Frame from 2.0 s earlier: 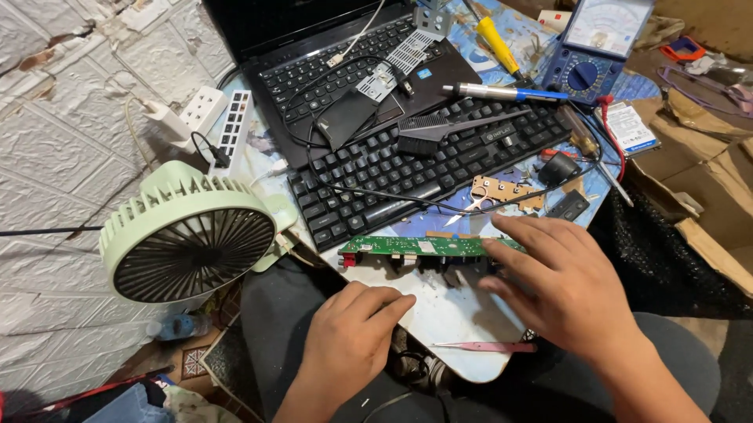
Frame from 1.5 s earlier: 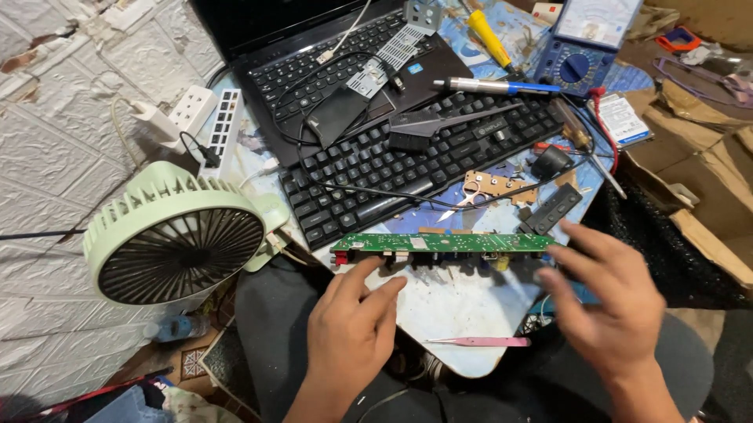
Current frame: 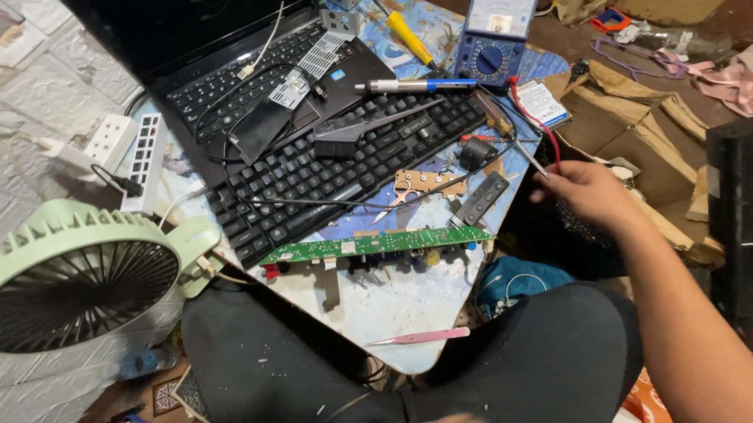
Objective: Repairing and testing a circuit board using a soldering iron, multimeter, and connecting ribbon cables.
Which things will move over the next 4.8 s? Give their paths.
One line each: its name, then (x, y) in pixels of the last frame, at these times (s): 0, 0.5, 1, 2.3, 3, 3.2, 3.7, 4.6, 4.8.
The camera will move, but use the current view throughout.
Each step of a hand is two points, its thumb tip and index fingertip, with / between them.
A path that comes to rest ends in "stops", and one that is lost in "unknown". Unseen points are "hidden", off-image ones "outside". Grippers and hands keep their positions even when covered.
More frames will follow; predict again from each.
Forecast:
red-tipped multimeter probe: hidden hidden hidden (581, 298) hidden hidden hidden (622, 131) (582, 210)
black-tipped multimeter probe: hidden hidden hidden (574, 264) hidden hidden hidden (646, 138) (620, 220)
blue and silver desoldering pump: (418, 86) (418, 86) (418, 86) (418, 86) (418, 86) (418, 86) (383, 65) (422, 62) (422, 62)
right hand: (542, 174)/(536, 185) (581, 125)/(558, 128) (630, 228)/(571, 224) (622, 165)/(600, 179) (508, 76)/(516, 51) (507, 79)/(512, 53) (504, 78)/(512, 54) (686, 89)/(625, 90) (566, 222)/(532, 202)

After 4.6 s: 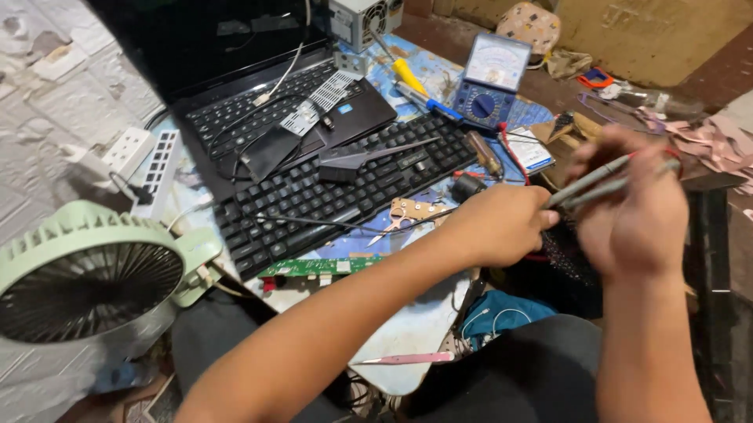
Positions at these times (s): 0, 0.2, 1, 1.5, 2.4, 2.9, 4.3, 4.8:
green circuit board: (341, 267) (341, 267) (341, 267) (341, 267) (362, 291) (381, 295) stops
flat ribbon cable: (323, 299) (323, 299) (323, 299) (320, 304) (315, 337) (320, 333) (333, 332) (335, 333)
red-tipped multimeter probe: (594, 179) (558, 245) (438, 362) (434, 336) (407, 333) (385, 383) (344, 374) (347, 378)
black-tipped multimeter probe: (614, 186) (591, 256) (485, 375) (471, 347) (435, 356) hidden hidden hidden
left hand: (550, 220)/(531, 227) (498, 288)/(487, 286) (320, 338)/(311, 310) (319, 337)/(329, 325) (320, 354)/(332, 337) (328, 349)/(334, 343) (337, 356)/(350, 340) (337, 354)/(351, 342)
right hand: (645, 147)/(597, 144) (542, 254)/(515, 235) (436, 364)/(420, 346) (421, 337)/(410, 322) (384, 337)/(376, 313) (365, 382)/(362, 359) (342, 404)/(337, 376) (344, 412)/(339, 385)

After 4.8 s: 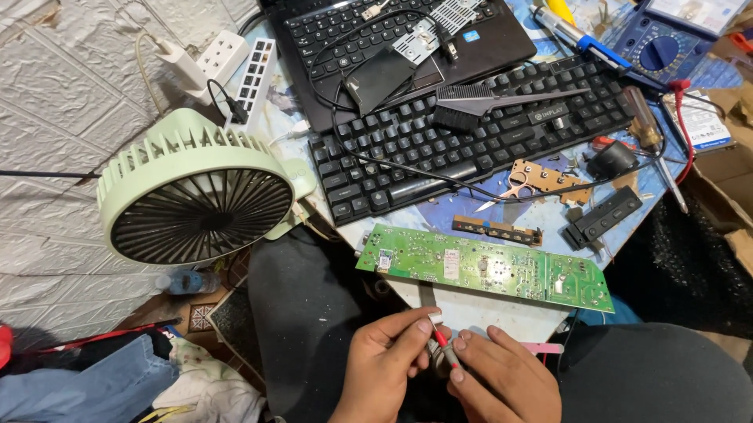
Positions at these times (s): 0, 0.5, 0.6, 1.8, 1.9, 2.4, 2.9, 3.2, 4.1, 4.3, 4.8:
red-tipped multimeter probe: (452, 356) (452, 355) (452, 355) (450, 354) (450, 355) (471, 374) (475, 377) (472, 368) (470, 357) (490, 349) (481, 334)
black-tipped multimeter probe: hidden hidden hidden hidden hidden (500, 339) hidden hidden (535, 394) (569, 365) (550, 346)
left hand: (428, 321)/(440, 309) (430, 321)/(442, 310) (431, 321)/(442, 310) (433, 317)/(443, 312) (434, 317)/(444, 313) (430, 315)/(440, 311) (430, 315)/(441, 312) (423, 307)/(436, 304) (425, 330)/(434, 309) (424, 327)/(434, 316) (419, 313)/(412, 292)
right hand: (443, 389)/(447, 364) (447, 389)/(446, 363) (446, 389)/(446, 362) (446, 407)/(443, 361) (452, 413)/(446, 361) (481, 380)/(486, 341) (468, 404)/(489, 397) outside (487, 417)/(470, 371) (528, 404)/(518, 380) (514, 371)/(506, 355)

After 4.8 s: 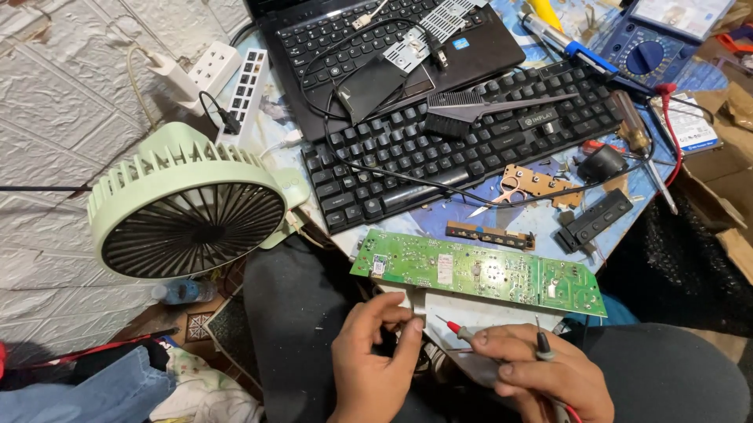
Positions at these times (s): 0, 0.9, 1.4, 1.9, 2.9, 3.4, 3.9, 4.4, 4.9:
red-tipped multimeter probe: (476, 342) (470, 341) (448, 341) (432, 341) (417, 370) (409, 366) stops
black-tipped multimeter probe: (545, 352) (528, 343) (510, 361) (489, 383) (526, 346) (546, 327) (529, 325) stops
left hand: (415, 321)/(408, 300) (424, 332)/(421, 318) (422, 325)/(419, 320) (418, 336)/(417, 329) (429, 342)/(418, 331) (425, 337)/(414, 329) (421, 338)/(410, 330) (422, 333)/(409, 331) (421, 332)/(410, 331)
right hand: (510, 378)/(502, 363) (488, 366)/(480, 361) (462, 399)/(466, 363) (437, 400)/(436, 367) (544, 366)/(527, 314) (487, 312)/(493, 294) (471, 309)/(474, 294) (472, 307)/(474, 292) (477, 300)/(471, 290)

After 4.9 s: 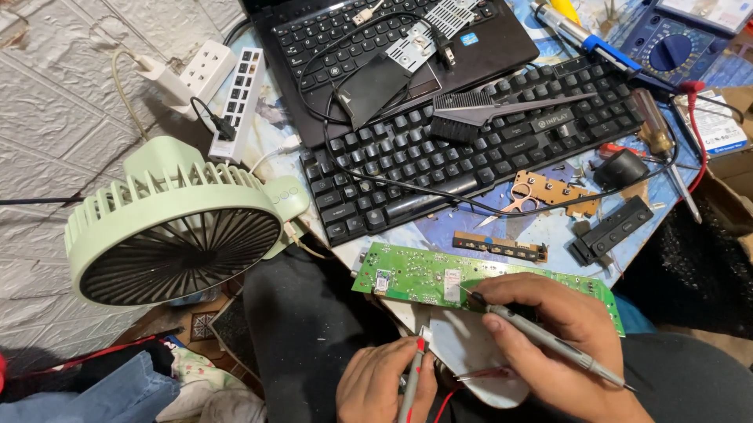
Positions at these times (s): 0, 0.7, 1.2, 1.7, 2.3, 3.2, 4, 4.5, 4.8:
black-tipped multimeter probe: (547, 340) (530, 335) (511, 343) stops
right hand: (489, 316)/(483, 305) (475, 316)/(475, 306) (458, 330)/(461, 327) (453, 332)/(450, 328) (454, 329)/(453, 329) stops

